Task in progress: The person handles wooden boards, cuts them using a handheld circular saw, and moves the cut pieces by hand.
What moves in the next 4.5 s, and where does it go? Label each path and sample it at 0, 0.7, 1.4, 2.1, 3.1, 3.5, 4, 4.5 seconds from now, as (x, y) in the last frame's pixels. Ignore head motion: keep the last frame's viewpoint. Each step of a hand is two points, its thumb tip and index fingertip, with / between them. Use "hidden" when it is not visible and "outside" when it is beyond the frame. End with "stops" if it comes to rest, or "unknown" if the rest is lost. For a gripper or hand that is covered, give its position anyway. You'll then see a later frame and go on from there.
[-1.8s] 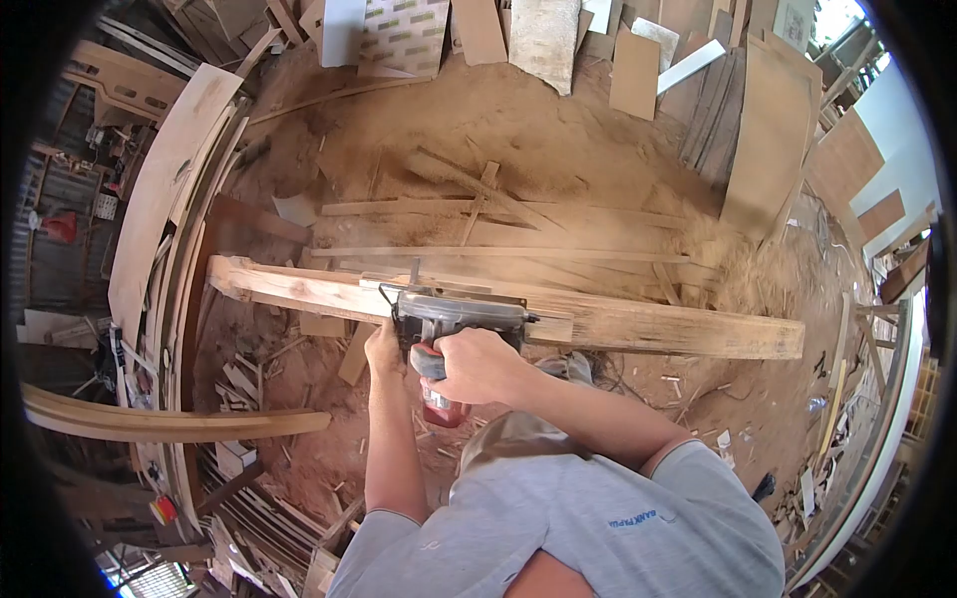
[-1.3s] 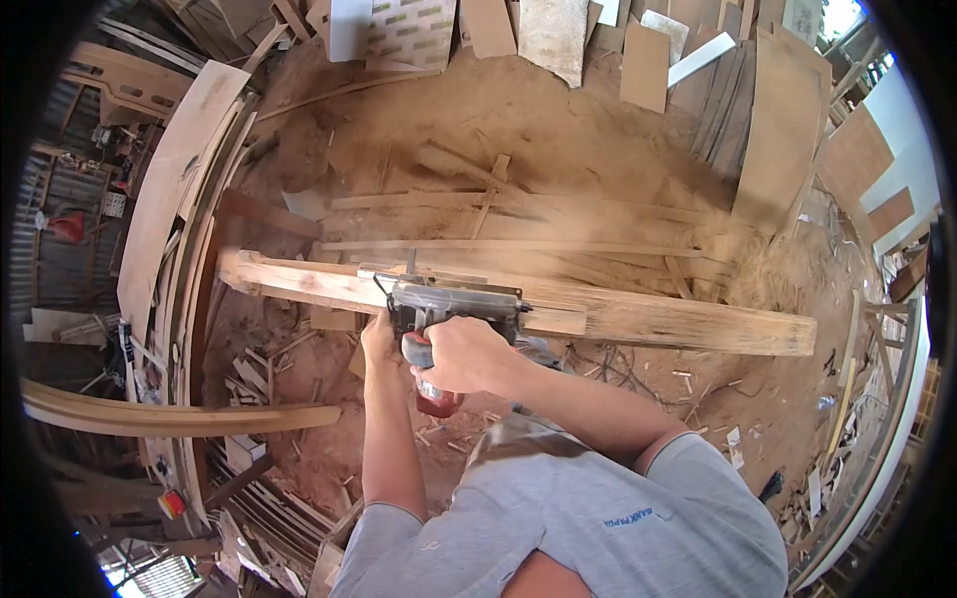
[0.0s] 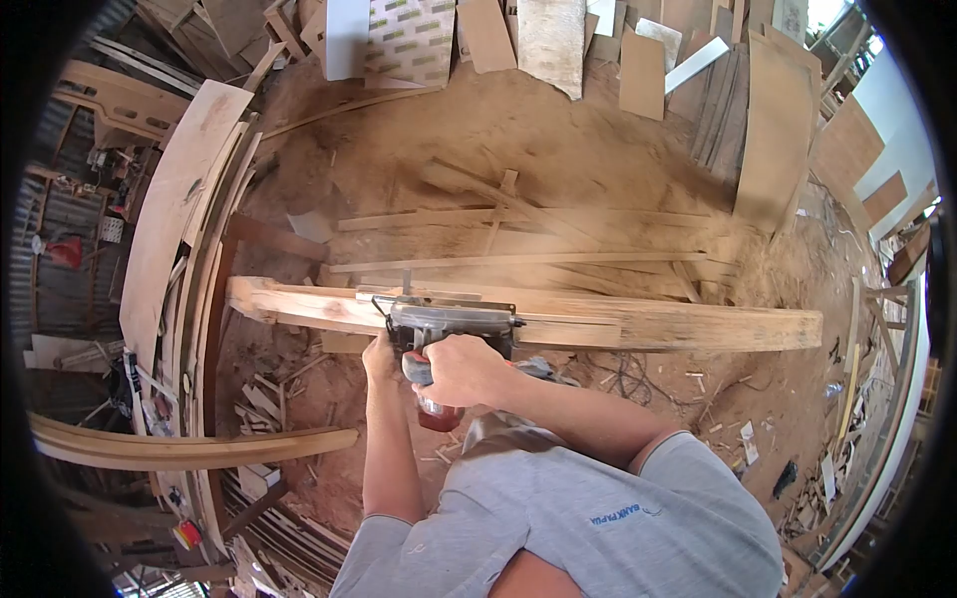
red and grey circular saw: (447, 335) (448, 336) (449, 336) (445, 336) (434, 339) (429, 344) stops
left hand: (387, 323)/(400, 326) (387, 325)/(401, 326) (390, 324)/(403, 326) (384, 320)/(399, 324) (372, 322)/(389, 330) (370, 328)/(381, 331) stops
right hand: (421, 391)/(442, 371) (426, 389)/(447, 371) (429, 383)/(449, 369) (423, 384)/(443, 367) (414, 386)/(428, 373) (410, 385)/(421, 374) stops

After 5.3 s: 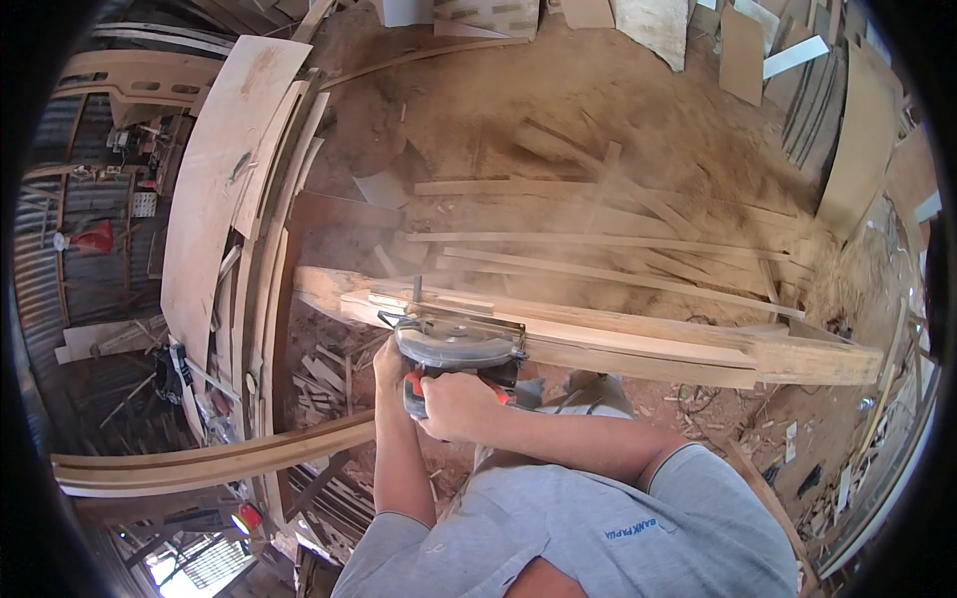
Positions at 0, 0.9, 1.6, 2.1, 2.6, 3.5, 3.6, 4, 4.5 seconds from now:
red and grey circular saw: (456, 356) (456, 351) (454, 352) (450, 350) (449, 348) (445, 344) (444, 344) (441, 341) (435, 339)
left hand: (405, 333)/(412, 332) (400, 328)/(413, 327) (398, 325)/(410, 326) (397, 325)/(405, 325) (399, 322)/(406, 323) (396, 319)/(403, 318) (398, 318)/(404, 317) (392, 320)/(400, 318) (388, 318)/(397, 318)
right hand: (426, 417)/(437, 398) (424, 413)/(439, 395) (422, 411)/(437, 393) (423, 409)/(434, 391) (422, 403)/(433, 390) (419, 400)/(430, 385) (418, 398)/(429, 386) (416, 398)/(425, 382) (411, 394)/(420, 378)

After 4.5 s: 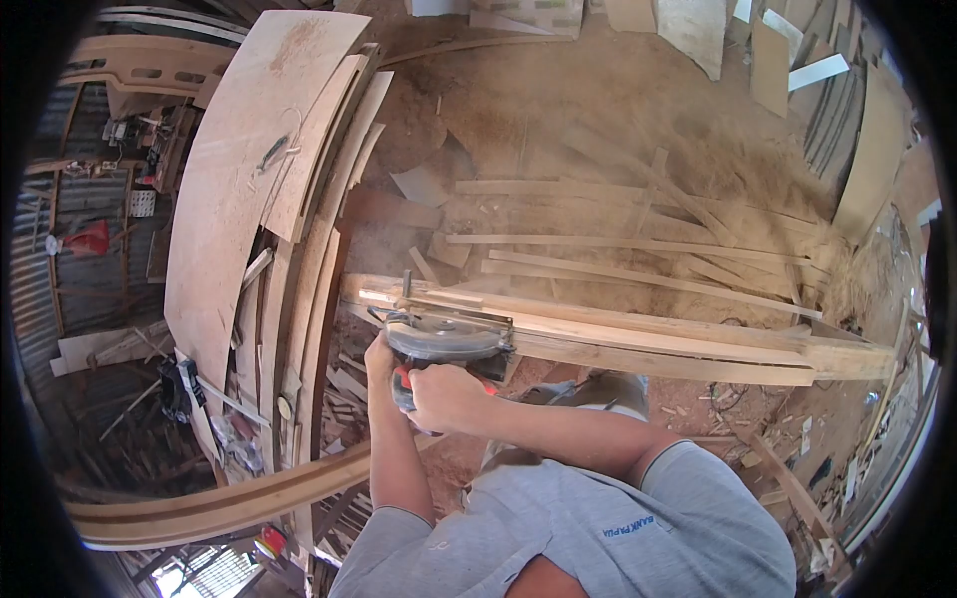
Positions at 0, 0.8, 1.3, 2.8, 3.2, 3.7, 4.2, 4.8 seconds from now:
red and grey circular saw: (444, 347) (419, 343) (454, 384) (757, 522) (736, 532) (761, 526) (764, 538) (784, 536)
left hand: (391, 326)/(401, 326) (358, 325)/(372, 326) (353, 375)/(369, 373) (667, 428)/(707, 377) (670, 424)/(708, 379) (774, 414)/(808, 379) (836, 412)/(846, 400) (887, 429)/(886, 424)
right hand: (416, 411)/(427, 392) (405, 413)/(418, 385) (479, 481)/(478, 440) (782, 558)/(772, 562) (756, 571)/(746, 574) (789, 558)/(782, 557) (795, 561)/(786, 562) (818, 547)/(810, 549)

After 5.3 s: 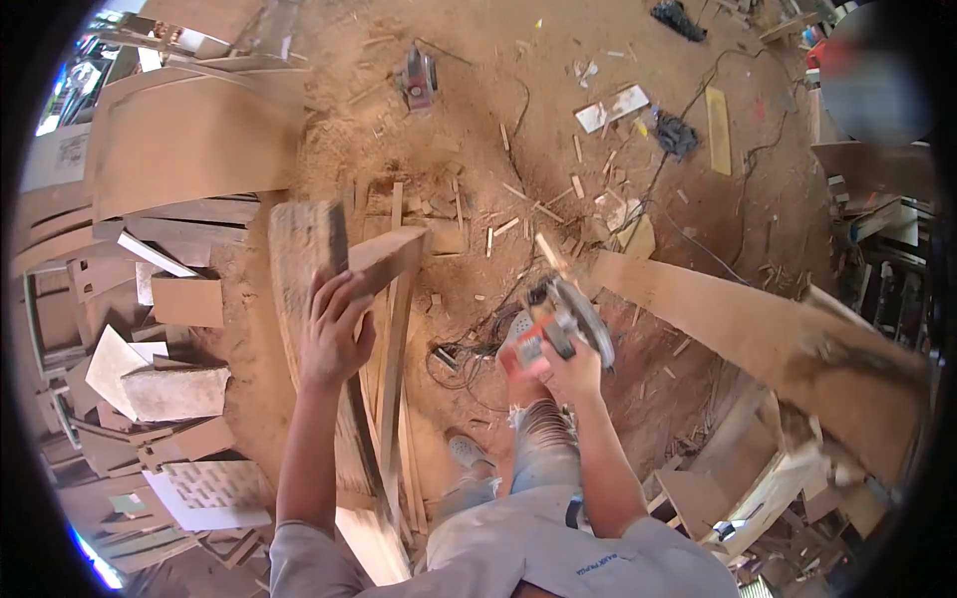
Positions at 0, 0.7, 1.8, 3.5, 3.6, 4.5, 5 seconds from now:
red and grey circular saw: (553, 329) (555, 218) (558, 228) (550, 216) stops
tape measure: (727, 532) (727, 532) (727, 532) (727, 532) (727, 532) (809, 468) (866, 324)
left hand: (365, 312)/(368, 300) (345, 319)/(350, 317) (340, 323)/(344, 324) (633, 526)/(640, 497) (629, 519)/(628, 494) (828, 494)/(827, 477) (899, 350)/(893, 332)
right hand: (546, 347)/(558, 343) (533, 228)/(545, 220) (555, 250)/(559, 238) (726, 590)/(731, 572) (729, 560)/(730, 557) (822, 517)/(839, 499) (920, 351)/(923, 346)

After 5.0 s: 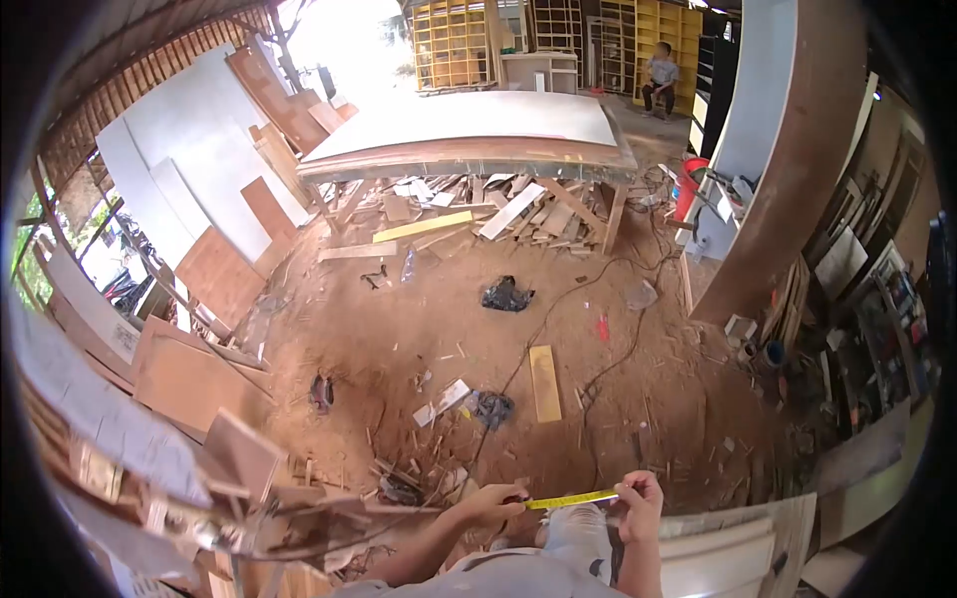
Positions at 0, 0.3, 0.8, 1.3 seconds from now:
tape measure: (520, 504) (566, 385) (639, 248) (658, 165)
left hand: (522, 509)/(525, 497) (584, 381)/(579, 378) (644, 233)/(643, 229) (660, 146)/(661, 144)
right hand: (612, 489)/(624, 480) (600, 370)/(602, 362) (642, 237)/(645, 235) (661, 152)/(665, 149)

